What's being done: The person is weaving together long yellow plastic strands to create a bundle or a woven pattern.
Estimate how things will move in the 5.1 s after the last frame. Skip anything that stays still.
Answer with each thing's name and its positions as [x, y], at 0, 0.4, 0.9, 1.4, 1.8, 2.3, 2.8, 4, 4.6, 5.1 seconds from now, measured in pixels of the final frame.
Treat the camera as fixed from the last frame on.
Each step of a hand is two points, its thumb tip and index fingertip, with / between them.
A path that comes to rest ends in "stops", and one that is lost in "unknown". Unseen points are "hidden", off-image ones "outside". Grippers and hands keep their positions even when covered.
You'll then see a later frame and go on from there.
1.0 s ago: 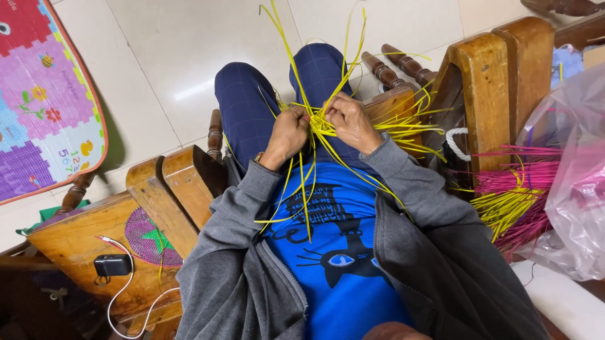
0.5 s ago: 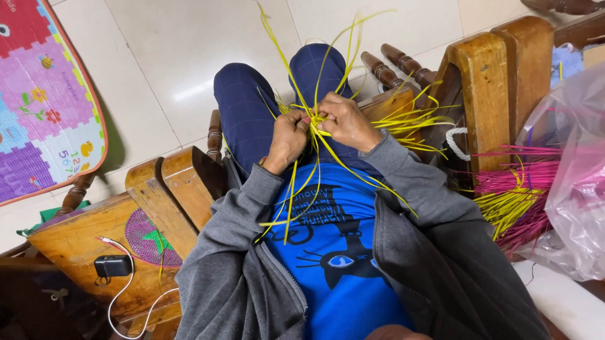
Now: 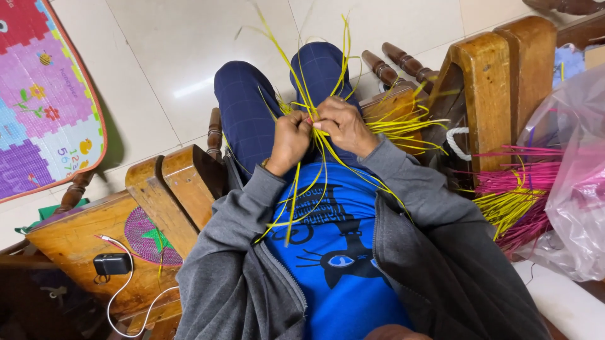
yellow woven strand bundle: [315, 122] [316, 118] [316, 123] [318, 124] [325, 126] [326, 129] [321, 131] [307, 132] [309, 134] [314, 127]
left hand: [307, 120]/[312, 123] [315, 121]/[315, 123] [311, 122]/[316, 121] [308, 123]/[314, 125] [318, 121]/[317, 123] [313, 123]/[313, 129] [312, 124]/[313, 132] [293, 136]/[292, 139] [245, 120]/[249, 109] [310, 127]/[307, 122]
right hand: [316, 120]/[315, 124] [312, 109]/[311, 114] [319, 121]/[316, 123] [325, 129]/[324, 126] [330, 112]/[327, 119] [331, 112]/[328, 116] [319, 152]/[326, 144] [311, 127]/[315, 130] [316, 129]/[310, 121] [316, 150]/[320, 152]

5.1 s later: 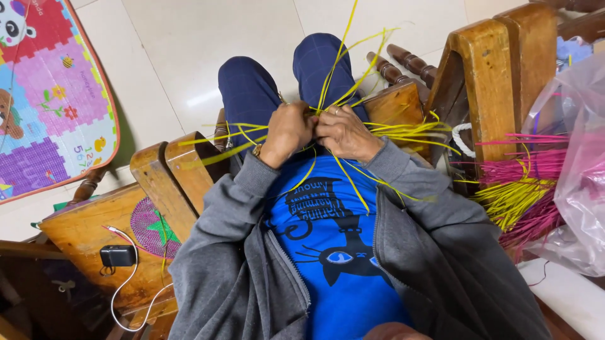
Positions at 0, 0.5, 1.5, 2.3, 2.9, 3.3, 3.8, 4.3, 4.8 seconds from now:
yellow woven strand bundle: [315, 116] [322, 120] [321, 123] [329, 127] [331, 124] [327, 130] stops
left hand: [311, 117]/[309, 112] [312, 113]/[311, 120] [329, 129]/[325, 122] [322, 109]/[321, 117] [329, 121]/[326, 121] [323, 137]/[331, 124] [321, 136]/[329, 126] [321, 126]/[325, 116] [326, 132]/[327, 118]
right hand: [317, 138]/[320, 139] [381, 158]/[382, 160] [452, 165]/[444, 145] [332, 153]/[335, 130] [320, 167]/[324, 150] [322, 166]/[324, 140] [325, 162]/[327, 147] [328, 156]/[329, 143] [327, 157]/[330, 144]

